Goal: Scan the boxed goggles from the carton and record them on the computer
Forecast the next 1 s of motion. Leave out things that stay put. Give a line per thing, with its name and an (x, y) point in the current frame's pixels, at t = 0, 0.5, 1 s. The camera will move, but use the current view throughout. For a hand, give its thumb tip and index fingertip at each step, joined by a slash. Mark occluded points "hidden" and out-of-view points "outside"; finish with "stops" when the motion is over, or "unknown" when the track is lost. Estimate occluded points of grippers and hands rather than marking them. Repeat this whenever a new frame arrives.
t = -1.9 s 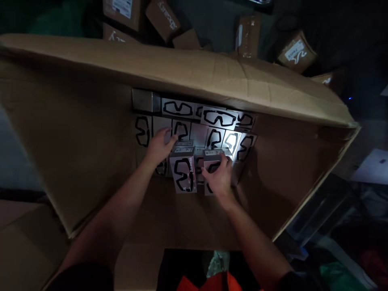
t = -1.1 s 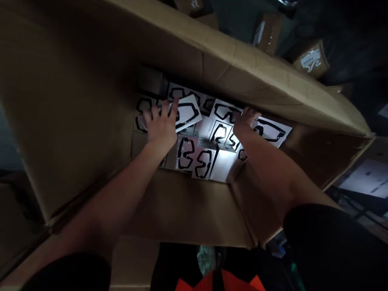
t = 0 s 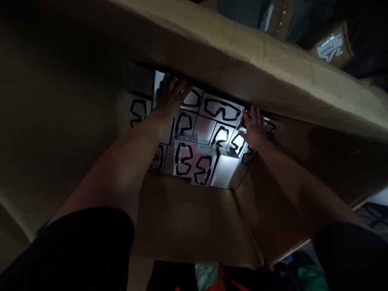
left hand: (195, 109)/(193, 87) (191, 109)/(200, 94) (187, 145)/(175, 128)
right hand: (241, 131)/(243, 112) (239, 134)/(248, 118) (232, 145)/(242, 135)

